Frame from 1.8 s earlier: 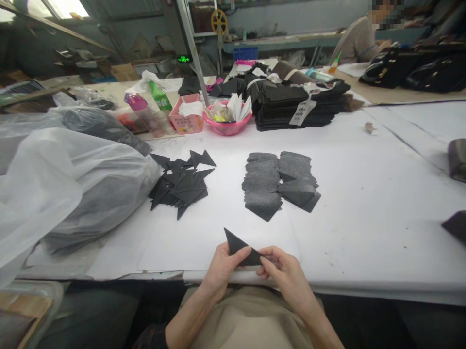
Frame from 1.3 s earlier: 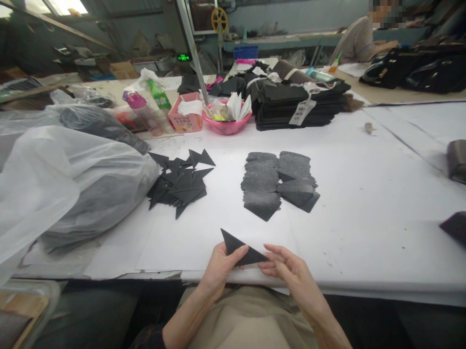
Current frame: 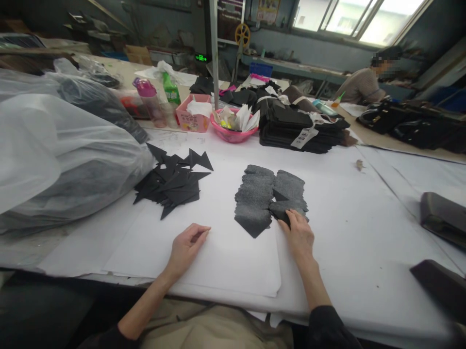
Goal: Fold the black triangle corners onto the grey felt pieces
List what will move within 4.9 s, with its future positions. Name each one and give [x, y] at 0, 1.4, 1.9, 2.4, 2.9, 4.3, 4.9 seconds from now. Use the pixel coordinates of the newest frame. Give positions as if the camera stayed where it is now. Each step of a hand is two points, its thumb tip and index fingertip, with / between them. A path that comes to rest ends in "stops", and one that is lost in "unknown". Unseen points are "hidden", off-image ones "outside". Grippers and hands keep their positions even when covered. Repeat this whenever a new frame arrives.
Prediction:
black felt-backed triangle: [282, 211] [336, 213] [249, 266] [228, 269] [223, 270] [219, 277] [218, 278]
left hand: [208, 233]/[211, 232] [285, 232]/[288, 224] [226, 255]/[223, 261] [219, 262]/[219, 267] [220, 262]/[218, 265] [218, 261]/[222, 254] [217, 260]/[219, 258]
right hand: [281, 219]/[286, 211] [338, 219]/[334, 220] [259, 283]/[254, 275] [234, 279]/[233, 271] [230, 264]/[234, 259] [230, 267]/[225, 258] [230, 267]/[225, 259]

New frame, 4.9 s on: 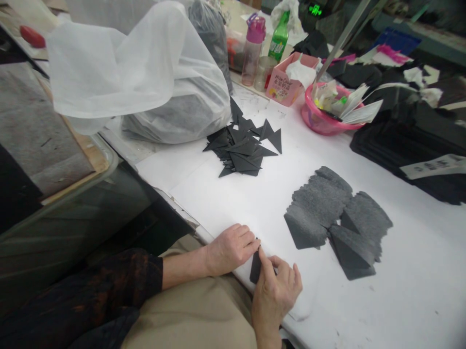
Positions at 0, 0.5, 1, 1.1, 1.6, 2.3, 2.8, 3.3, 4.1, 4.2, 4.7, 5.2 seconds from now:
black felt-backed triangle: [256, 266] [256, 266] [254, 257] [255, 259] [257, 263] [258, 267] [262, 269] [263, 270] [265, 268] [264, 267] [265, 264] [263, 257]
left hand: [255, 246]/[257, 244] [255, 245]/[256, 244] [254, 243]/[258, 241] [253, 244]/[259, 241] [251, 249]/[260, 244] [257, 257]/[264, 252] [257, 261]/[266, 255] [259, 268]/[269, 262] [262, 276]/[273, 270] [263, 277]/[273, 271] [263, 278]/[274, 275] [264, 281]/[276, 278]
right hand: [264, 261]/[261, 249] [264, 261]/[260, 249] [263, 252]/[261, 243] [262, 254]/[264, 246] [266, 266]/[264, 257] [266, 270]/[265, 258] [272, 284]/[269, 271] [274, 292]/[273, 277] [278, 303]/[275, 288] [279, 304]/[275, 290] [277, 300]/[281, 291] [277, 299]/[277, 291]

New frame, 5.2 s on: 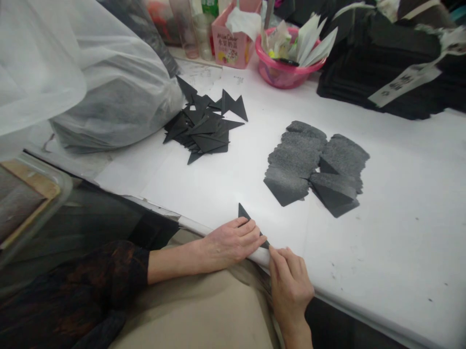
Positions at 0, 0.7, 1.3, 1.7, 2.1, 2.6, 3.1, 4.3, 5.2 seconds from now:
black felt-backed triangle: [251, 224] [249, 222] [248, 221] [248, 221] [248, 221] [254, 234] [252, 233] [240, 221] hidden
left hand: [255, 244]/[267, 238] [254, 247]/[268, 242] [254, 247]/[269, 243] [255, 250]/[270, 245] [255, 249]/[269, 244] [246, 231]/[255, 222] [243, 230]/[252, 215] [243, 214]/[242, 215] [257, 208]/[263, 207]
right hand: [272, 256]/[271, 248] [278, 261]/[274, 251] [277, 261]/[273, 248] [279, 264]/[274, 250] [277, 264]/[277, 251] [272, 262]/[272, 247] [259, 249]/[261, 232] [252, 230]/[257, 239] [297, 204]/[292, 189]

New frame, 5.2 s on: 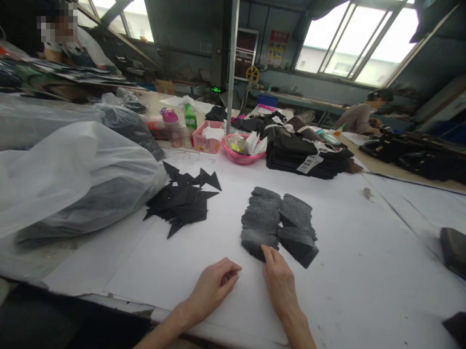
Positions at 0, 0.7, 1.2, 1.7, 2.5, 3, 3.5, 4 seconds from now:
black felt-backed triangle: [256, 248] [259, 246] [260, 243] [275, 255] [228, 300] [225, 299] [221, 306] [221, 307]
left hand: [236, 275]/[241, 272] [256, 272]/[262, 261] [257, 274]/[259, 255] [248, 269]/[254, 259] [215, 285]/[218, 289] [217, 284]/[222, 277] [216, 287]/[223, 281] [217, 287]/[221, 281]
right hand: [271, 261]/[263, 247] [269, 255]/[267, 253] [272, 250]/[271, 250] [294, 274]/[295, 266] [236, 305]/[236, 297] [229, 291]/[233, 285] [229, 296]/[227, 291] [228, 299]/[226, 286]

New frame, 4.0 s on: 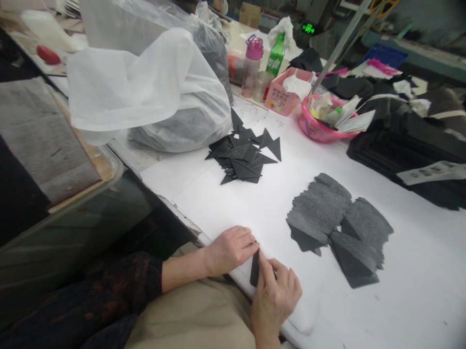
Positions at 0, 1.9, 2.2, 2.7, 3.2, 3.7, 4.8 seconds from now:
black felt-backed triangle: [256, 268] [258, 266] [256, 264] [257, 265] [258, 267] [259, 269] [265, 274]
left hand: [255, 249]/[259, 246] [249, 247]/[268, 251] [248, 249]/[261, 246] [249, 251]/[261, 247] [252, 253]/[262, 251] [257, 261]/[265, 257] [264, 275]/[270, 270]
right hand: [262, 264]/[261, 252] [267, 262]/[260, 261] [266, 272]/[263, 256] [266, 274]/[265, 258] [271, 281]/[266, 265] [271, 284]/[267, 266] [278, 303]/[276, 287]

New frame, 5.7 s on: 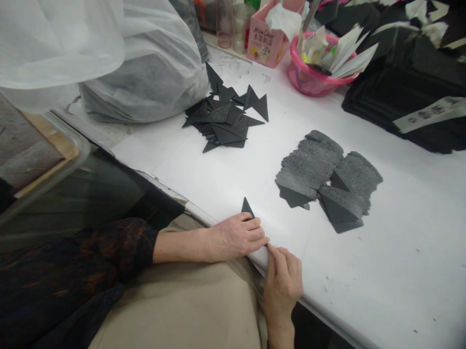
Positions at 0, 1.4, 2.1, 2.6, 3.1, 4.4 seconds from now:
black felt-backed triangle: [250, 215] [250, 215] [249, 213] [255, 228] [251, 226] hidden
left hand: [260, 243]/[264, 240] [260, 245]/[263, 241] [259, 248]/[266, 243] [249, 230]/[257, 227] [244, 226]/[248, 211] [254, 197]/[262, 196]
right hand: [270, 254]/[269, 246] [272, 256]/[272, 248] [275, 265]/[270, 249] [255, 246]/[262, 230] [271, 263]/[274, 247] [296, 194]/[300, 189]

